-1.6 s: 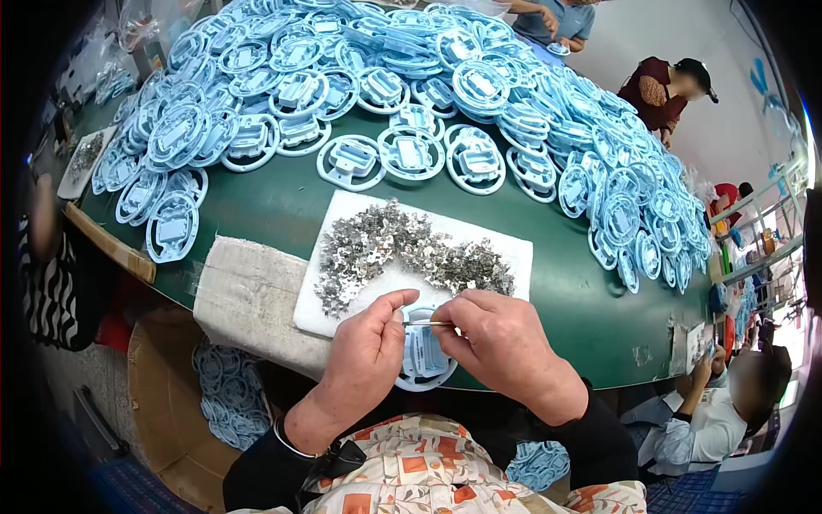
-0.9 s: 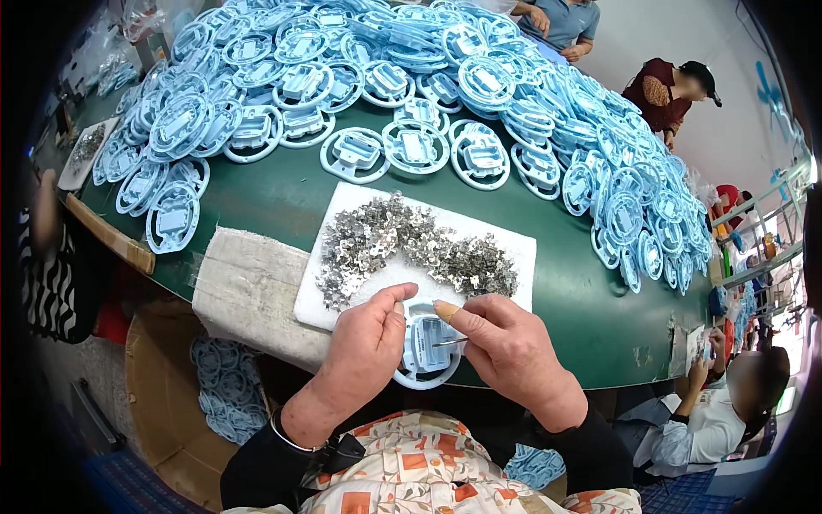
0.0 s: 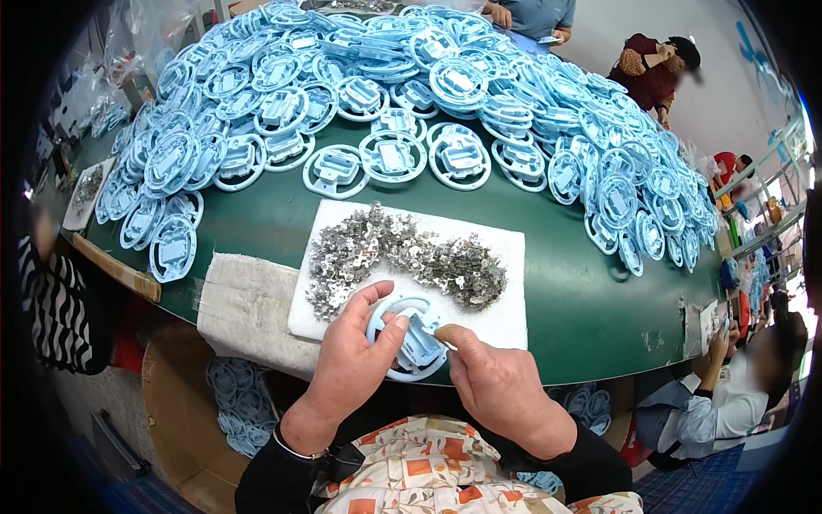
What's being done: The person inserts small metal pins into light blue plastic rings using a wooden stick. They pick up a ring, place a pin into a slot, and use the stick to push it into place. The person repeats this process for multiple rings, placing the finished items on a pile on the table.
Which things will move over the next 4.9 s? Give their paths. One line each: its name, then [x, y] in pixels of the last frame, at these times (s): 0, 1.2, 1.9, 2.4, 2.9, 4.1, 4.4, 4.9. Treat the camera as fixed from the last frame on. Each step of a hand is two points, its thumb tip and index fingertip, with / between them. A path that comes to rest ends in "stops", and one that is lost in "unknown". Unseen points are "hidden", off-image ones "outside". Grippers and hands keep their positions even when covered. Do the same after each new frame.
left hand: [404, 321]/[394, 297] [407, 329]/[398, 300] [391, 339]/[392, 302] stops
right hand: [455, 362]/[445, 336] [448, 354]/[442, 338] [453, 347]/[443, 322] [448, 355]/[430, 326] [440, 355]/[423, 331] stops

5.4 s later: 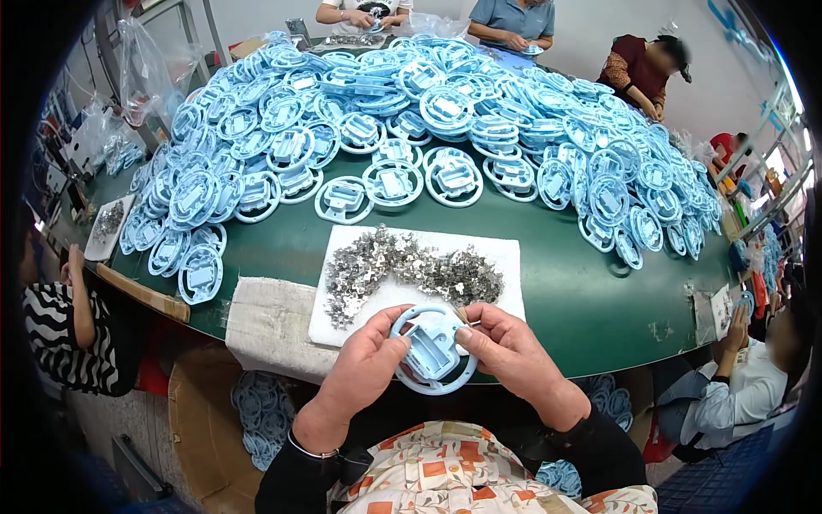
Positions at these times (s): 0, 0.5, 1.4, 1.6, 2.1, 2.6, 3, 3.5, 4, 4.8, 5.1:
light blue plastic ring: [433, 350] [406, 357] [470, 350] [475, 361] [448, 352] [446, 366] [453, 353] [440, 339] [443, 339] [439, 351] [442, 352]
thin stick tool: [470, 324] hidden hidden hidden [471, 244] [486, 252] [488, 263] [490, 279] [495, 278] [499, 311] [470, 332]
small metal pin: hidden hidden hidden hidden hidden hidden [474, 295] [471, 292] [477, 306] [486, 329] [465, 336]
left hand: [408, 337]/[418, 313] [404, 338]/[444, 324] [433, 354]/[442, 318] [461, 348]/[464, 329] [434, 328]/[438, 327] [442, 322]/[449, 331] [471, 309]/[462, 301] [463, 296]/[457, 289] [465, 290]/[458, 287] [435, 324]/[436, 312] [439, 328]/[433, 312]
right hand: [457, 330]/[447, 325] [460, 356]/[446, 337] [494, 380]/[493, 373] [500, 372]/[497, 369] [484, 249]/[478, 242] [489, 271]/[489, 269] [484, 301]/[482, 299] [483, 295]/[484, 289] [488, 290]/[487, 284] [492, 330]/[494, 331] [473, 343]/[479, 336]

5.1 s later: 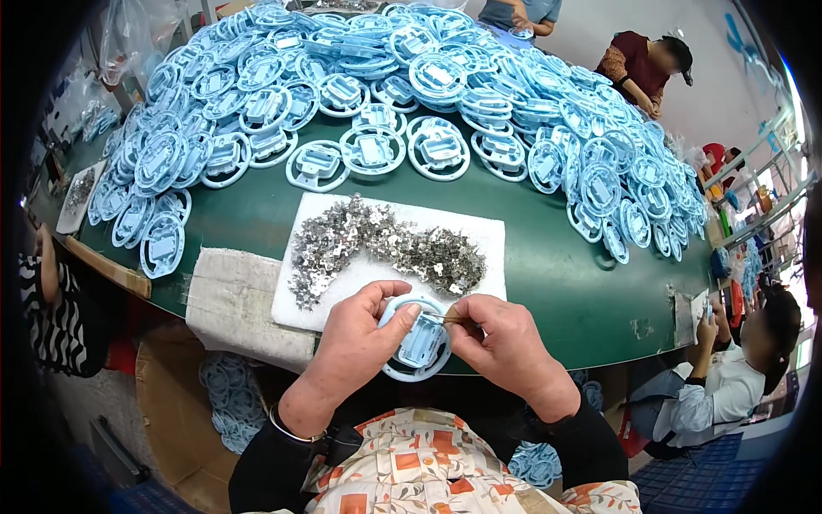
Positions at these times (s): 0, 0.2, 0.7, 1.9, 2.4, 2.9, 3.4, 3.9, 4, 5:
light blue plastic ring: [415, 338] [416, 339] [416, 340] [371, 343] [414, 395] [375, 400] [367, 382] [363, 371] [364, 367] [388, 347]
thin stick tool: [447, 319] [433, 320] [444, 312] hidden [472, 310] [342, 286] [335, 286] [379, 292] [380, 302] [379, 325]
left hand: [412, 312]/[406, 293] [414, 313]/[409, 295] [414, 314]/[410, 295] [369, 321]/[418, 317] [397, 368]/[418, 342] [363, 387]/[378, 353] [335, 360]/[362, 336] [364, 327]/[370, 327] [371, 323]/[374, 325] [372, 306]/[381, 295]
right hand: [450, 331]/[457, 324] [446, 328]/[454, 323] [446, 326]/[457, 317] [422, 340]/[425, 306] [438, 342]/[433, 317] [354, 298]/[341, 283] [353, 295]/[344, 281] [386, 314]/[384, 302] [388, 318]/[387, 306] [400, 329]/[406, 323]

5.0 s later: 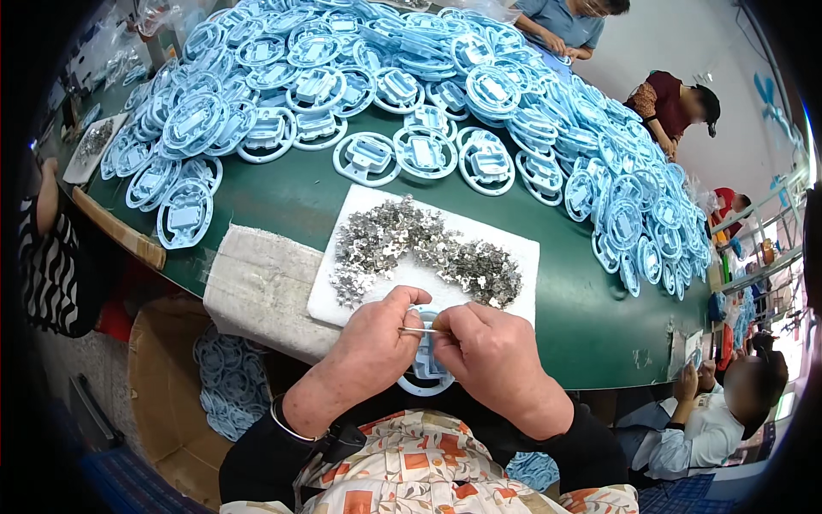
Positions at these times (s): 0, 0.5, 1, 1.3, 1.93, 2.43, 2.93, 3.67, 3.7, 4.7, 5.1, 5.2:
light blue plastic ring: [424, 352] [424, 350] [426, 350] [423, 352] [424, 352] [423, 350] [420, 351] [423, 350] [423, 350] [421, 349] [452, 370] [463, 374]
thin stick tool: [421, 330] [453, 314] [482, 299] [446, 288] hidden hidden [434, 347] hidden hidden hidden [491, 325] [496, 327]
left hand: [415, 310]/[422, 300] [411, 307]/[419, 300] [411, 308]/[421, 302] [410, 311]/[420, 303] [434, 304]/[433, 313] [410, 302]/[420, 298] [408, 300]/[418, 297] [407, 301]/[417, 298] [407, 301]/[417, 298] [405, 303]/[420, 301] [434, 331]/[456, 318] [440, 342]/[461, 319]
right hand: [442, 336]/[450, 331] [458, 360]/[442, 326] [473, 317]/[470, 302] [455, 303]/[463, 297] [452, 309]/[456, 300] [448, 327]/[453, 322] [440, 339]/[437, 326] [469, 353]/[444, 323] [470, 353]/[444, 323] [470, 341]/[464, 331] [491, 343]/[471, 332] [495, 344]/[476, 333]

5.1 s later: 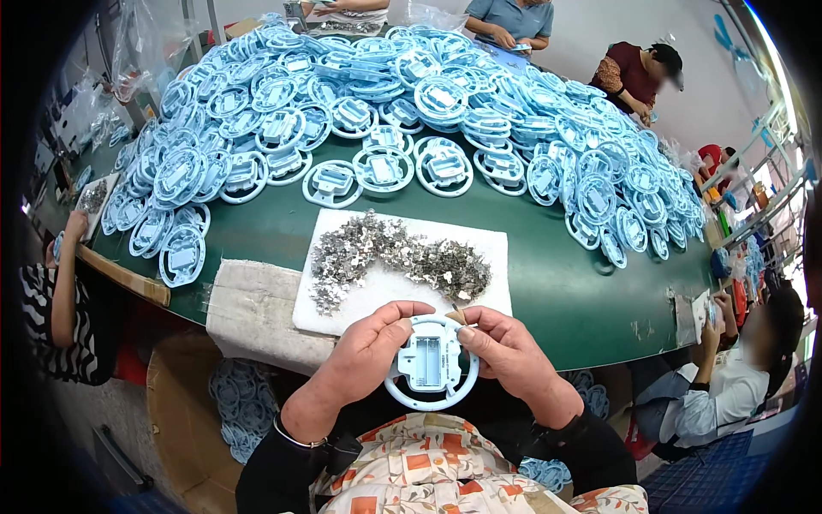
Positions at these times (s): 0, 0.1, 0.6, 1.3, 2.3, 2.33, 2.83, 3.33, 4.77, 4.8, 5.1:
light blue plastic ring: [430, 362] [441, 365] [410, 340] [330, 364] hidden hidden hidden hidden hidden hidden hidden
light blue plastic ring: [383, 168] [383, 168] [383, 168] [383, 168] [389, 169] [387, 171] [403, 201] [460, 295] [427, 344] stops
thin stick tool: [460, 315] [466, 316] [469, 315] [505, 307] [536, 308] [537, 308] [550, 309] [517, 293] [446, 224] [447, 223] [459, 266]
left hand: [407, 327]/[429, 314] [413, 337]/[432, 314] [411, 326]/[443, 312] [308, 336]/[384, 331] [400, 194]/[398, 163] [401, 194]/[401, 165] [384, 184]/[403, 172] [440, 272]/[461, 258] [414, 322]/[429, 310] [414, 321]/[429, 309] [427, 294]/[435, 303]
right hand: [461, 331]/[444, 324] [465, 332]/[449, 326] [456, 335]/[453, 328] [495, 317]/[486, 330] [530, 323]/[524, 333] [532, 323]/[525, 332] [541, 315]/[528, 312] [501, 306]/[490, 293] [452, 240]/[451, 234] [453, 241]/[452, 235] [460, 281]/[457, 270]

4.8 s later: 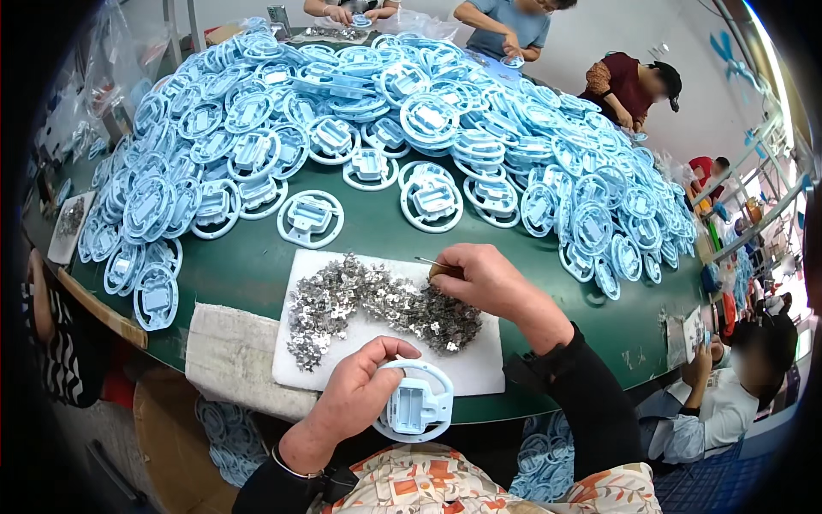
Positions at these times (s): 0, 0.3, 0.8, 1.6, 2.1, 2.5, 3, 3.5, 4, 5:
light blue plastic ring: [412, 401] [414, 405] [424, 405] [417, 362] [419, 402] [412, 387] [412, 386] [409, 397] [424, 420] [387, 447]
thin stick tool: [432, 262] [445, 317] [452, 330] [480, 364] [466, 371] [454, 376] [455, 368] [476, 362] [480, 359] [429, 371]
small metal pin: hidden hidden [429, 347] [454, 386] [460, 393] [442, 378] hidden hidden hidden hidden
left hand: [397, 374]/[413, 359] [410, 347]/[420, 353] [421, 355]/[423, 353] [370, 347]/[377, 324] [429, 393]/[422, 359] [419, 379]/[399, 352] [420, 378]/[401, 352] [410, 391]/[397, 351] [411, 397]/[420, 365] [370, 427]/[383, 389]
right hand: [438, 282]/[437, 275] [446, 334]/[443, 322] [438, 352]/[434, 347] [460, 388]/[456, 388] [469, 396]/[468, 394] [450, 384]/[454, 378] [450, 378]/[456, 369] [448, 376]/[444, 376] [452, 381]/[439, 385] [407, 381]/[403, 365]

